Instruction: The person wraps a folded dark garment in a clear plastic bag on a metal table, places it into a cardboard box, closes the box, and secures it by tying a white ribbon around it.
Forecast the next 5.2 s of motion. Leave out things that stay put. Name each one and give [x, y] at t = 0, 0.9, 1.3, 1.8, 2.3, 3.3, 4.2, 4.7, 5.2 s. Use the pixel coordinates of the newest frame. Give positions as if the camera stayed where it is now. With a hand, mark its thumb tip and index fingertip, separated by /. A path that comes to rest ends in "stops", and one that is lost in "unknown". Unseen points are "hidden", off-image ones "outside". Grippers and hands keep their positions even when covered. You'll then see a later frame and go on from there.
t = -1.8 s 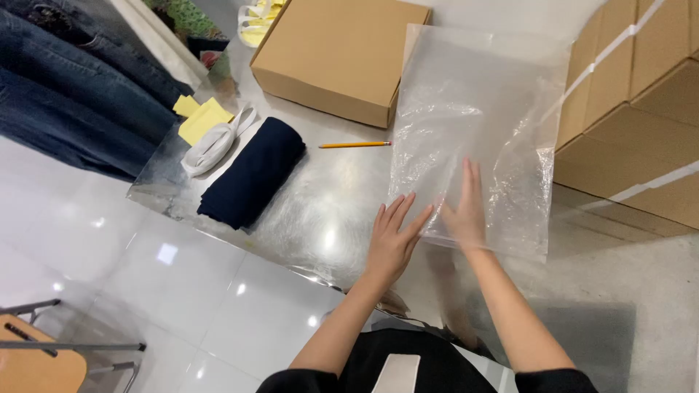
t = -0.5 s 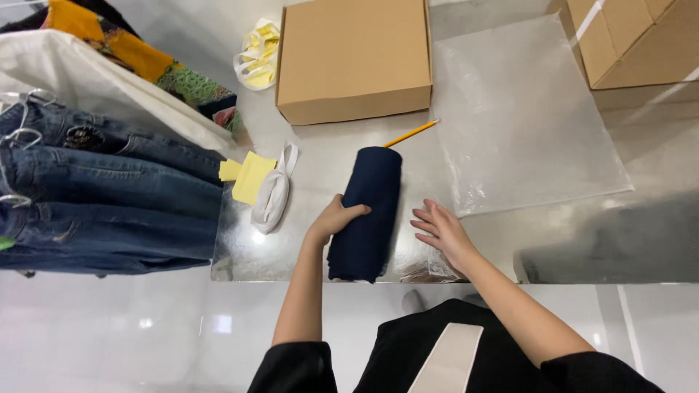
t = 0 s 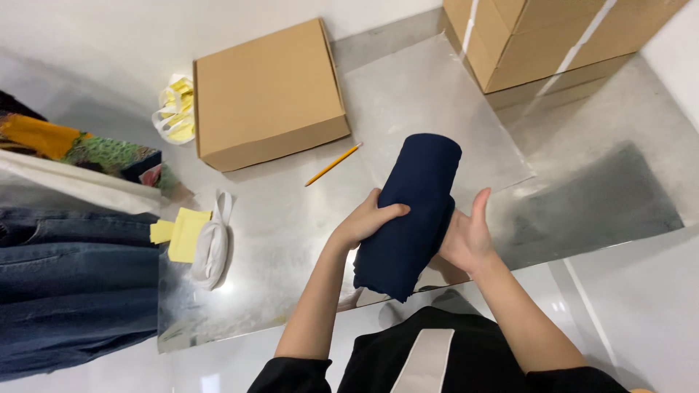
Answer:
rolled navy garment: [408, 216] [548, 180] [516, 187] [474, 164] [453, 123] [444, 123] [414, 83] [414, 90] [414, 90]
clear plastic bag: [435, 115] [429, 124] [441, 109] [460, 117] [460, 120] [459, 136] [456, 131] [449, 141] [453, 140]
left hand: [414, 208]/[393, 200] [433, 205]/[434, 201] [426, 175]/[437, 156] [451, 188]/[476, 153] [486, 200]/[507, 177] [434, 219]/[428, 222] [430, 217]/[420, 219] [421, 208]/[426, 213] [421, 211]/[418, 219]
right hand: [488, 188]/[425, 187] [543, 167]/[532, 159] [514, 190]/[491, 167] [476, 141]/[469, 142] [463, 113]/[468, 94] [442, 140]/[451, 118] [422, 102]/[426, 75] [468, 175]/[466, 156] [532, 212]/[518, 213]

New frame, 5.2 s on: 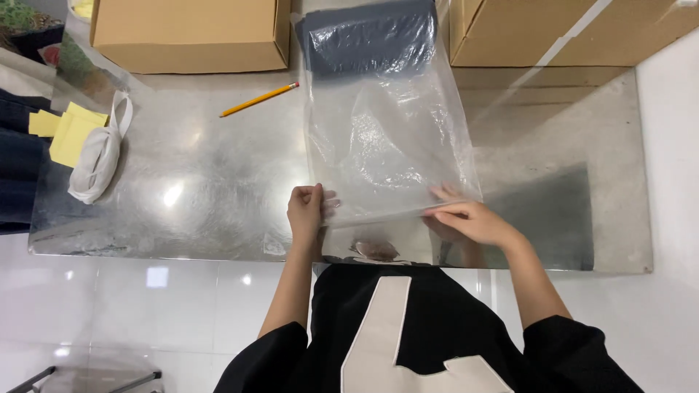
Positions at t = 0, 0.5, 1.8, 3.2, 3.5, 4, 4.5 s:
rolled navy garment: [368, 39] [363, 68] [364, 75] [363, 68] stops
clear plastic bag: [382, 115] [380, 145] stops
left hand: [326, 185]/[324, 191] [319, 221]/[310, 230] [354, 122]/[351, 91] [346, 134]/[335, 112] [345, 133]/[333, 112] [344, 133]/[332, 111] [337, 138]/[331, 120]
right hand: [433, 218]/[423, 214] [455, 134]/[451, 129] [379, 103]/[395, 60] [358, 137]/[358, 116] [402, 136]/[407, 113] [372, 151]/[384, 127] [424, 178]/[434, 153]

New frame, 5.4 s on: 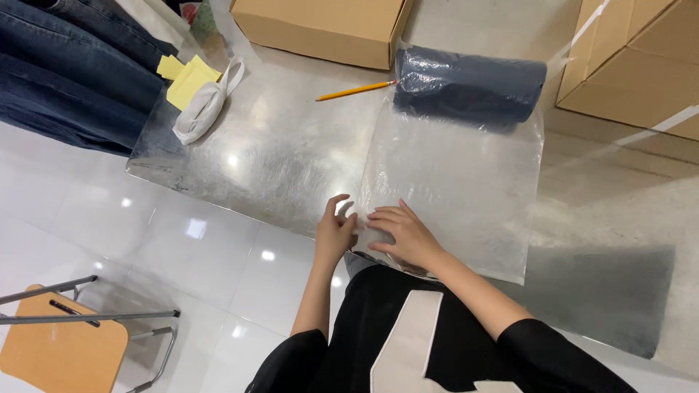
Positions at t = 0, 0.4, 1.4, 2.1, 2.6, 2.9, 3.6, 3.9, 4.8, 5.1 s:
rolled navy garment: [469, 86] [469, 86] [469, 86] [469, 86] [469, 86] [469, 86] [469, 86] [469, 86] [468, 123] [470, 105]
clear plastic bag: [453, 158] [455, 156] [457, 151] [458, 140] [455, 150] [450, 160] [447, 162] [447, 163] [465, 149] [480, 98]
left hand: [357, 216]/[351, 198] [374, 198]/[372, 195] [386, 180]/[385, 183] [363, 162]/[367, 165] [343, 162]/[354, 178] [364, 159]/[365, 153] [371, 142]/[368, 144] [370, 143]/[367, 144] [375, 86]/[372, 96] [389, 21]/[389, 30]
right hand: [368, 246]/[369, 225] [393, 204]/[386, 199] [401, 193]/[403, 202] [556, 233]/[552, 233] [566, 210]/[540, 216] [550, 179]/[553, 168] [527, 168]/[534, 171] [531, 164]/[536, 170] [615, 128]/[611, 144] [638, 61]/[630, 83]

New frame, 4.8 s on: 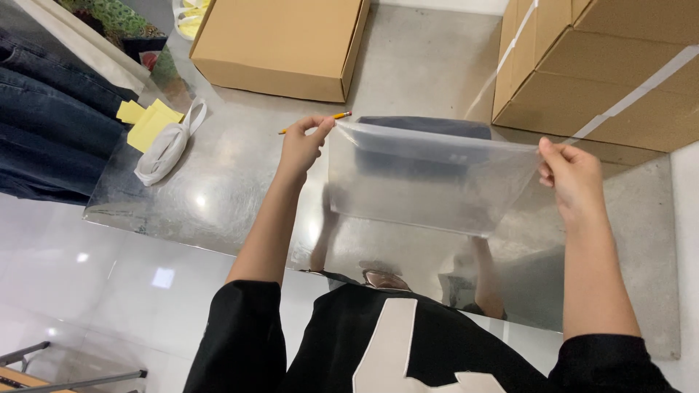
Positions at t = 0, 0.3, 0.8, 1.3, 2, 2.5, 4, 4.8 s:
rolled navy garment: [423, 146] [422, 129] [420, 143] [414, 170] stops
clear plastic bag: [421, 169] [427, 124] [424, 147] [414, 194] [413, 203] [413, 206] [417, 183] [418, 180]
left hand: [333, 120]/[331, 129] [340, 63]/[341, 71] [326, 128]/[326, 139] [330, 211]/[330, 220] [331, 223]/[325, 227] [342, 189]/[330, 187] [337, 154]/[331, 145] [342, 192]/[342, 196]
right hand: [541, 141]/[541, 155] [547, 86]/[545, 103] [541, 160]/[534, 170] [490, 232]/[484, 239] [486, 248]/[487, 250] [497, 211]/[503, 211] [491, 164]/[497, 161] [486, 192]/[487, 200]

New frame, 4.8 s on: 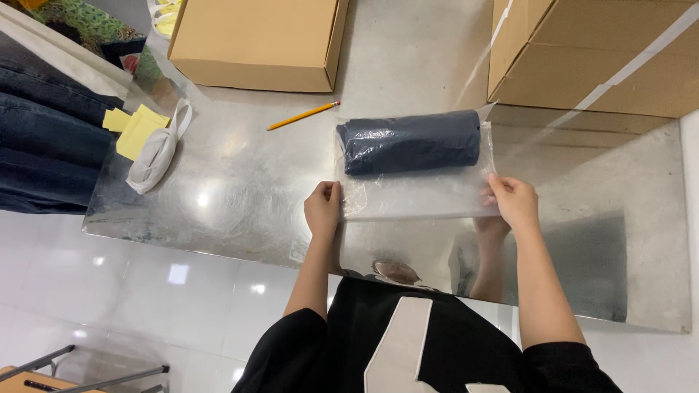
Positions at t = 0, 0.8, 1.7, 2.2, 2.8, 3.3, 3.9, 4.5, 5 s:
rolled navy garment: [410, 143] [410, 143] [410, 143] [410, 143] [410, 143] [410, 143] [411, 168] stops
clear plastic bag: [415, 166] [415, 169] [414, 178] [418, 180] [419, 182] [419, 184] [413, 188] stops
left hand: [337, 185]/[338, 188] [332, 191]/[331, 199] [330, 198]/[329, 209] [340, 205]/[335, 214] [340, 206]/[335, 215] [344, 199]/[329, 190] [423, 156]/[419, 141] [432, 146]/[426, 142] [430, 145]/[427, 139]
right hand: [486, 174]/[487, 181] [492, 187]/[488, 194] [497, 207]/[496, 214] [499, 211]/[497, 216] [503, 211]/[501, 216] [500, 200]/[504, 196] [428, 126]/[432, 123] [431, 139]/[434, 142] [433, 136]/[437, 146]

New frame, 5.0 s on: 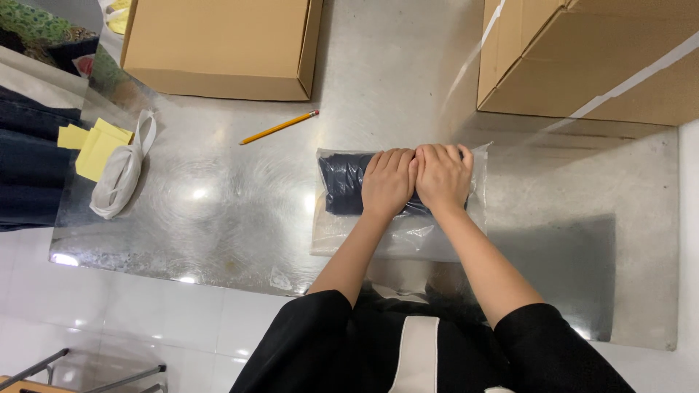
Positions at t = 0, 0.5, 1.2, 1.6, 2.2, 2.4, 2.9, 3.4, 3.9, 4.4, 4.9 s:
left hand: [415, 160]/[412, 152] [381, 165]/[370, 144] [356, 183]/[337, 157] [402, 211]/[397, 182] [398, 230]/[404, 203] [389, 225]/[403, 204] [385, 239]/[396, 217] [375, 244]/[381, 219] [356, 243]/[358, 219] [347, 242]/[340, 219] [321, 226]/[313, 210]
right hand: [418, 150]/[422, 159] [410, 149]/[418, 154] [407, 150]/[418, 154] [397, 155]/[417, 153] [389, 194]/[404, 162] [400, 206]/[409, 175] [396, 215]/[412, 176] [408, 211]/[451, 169] [448, 215]/[511, 180] [476, 216]/[517, 195] [450, 204]/[497, 176]

